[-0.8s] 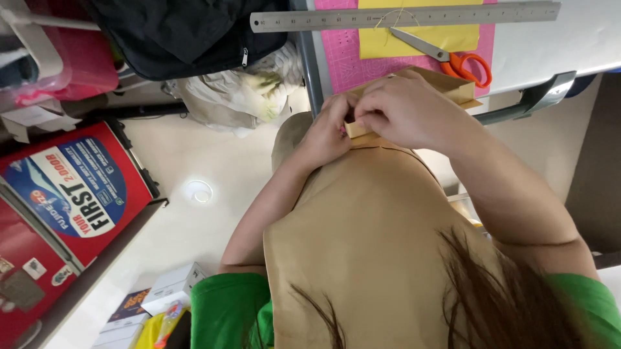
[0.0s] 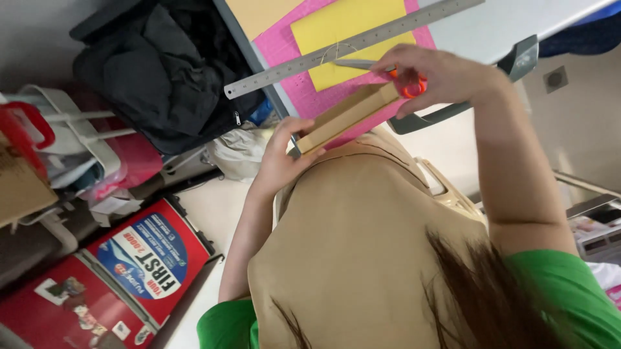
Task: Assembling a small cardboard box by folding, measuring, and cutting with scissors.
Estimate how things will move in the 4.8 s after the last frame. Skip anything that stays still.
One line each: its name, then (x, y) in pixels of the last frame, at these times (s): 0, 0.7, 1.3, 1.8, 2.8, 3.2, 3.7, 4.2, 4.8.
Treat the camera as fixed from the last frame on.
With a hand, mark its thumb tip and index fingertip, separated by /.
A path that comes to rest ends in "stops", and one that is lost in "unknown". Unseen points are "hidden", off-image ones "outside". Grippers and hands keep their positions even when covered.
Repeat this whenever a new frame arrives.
left hand: (322, 147)/(312, 125) (323, 146)/(312, 135) (330, 144)/(319, 138) (332, 143)/(321, 142) (331, 141)/(326, 129) (329, 137)/(325, 128) (327, 134)/(324, 125) (321, 129)/(323, 126) (312, 128)/(311, 109)
right hand: (400, 115)/(372, 74) (380, 128)/(387, 113) (366, 134)/(365, 109) (365, 132)/(366, 119) (367, 130)/(369, 112) (367, 127)/(368, 110) (365, 123)/(367, 108) (366, 111)/(367, 108) (376, 98)/(363, 88)

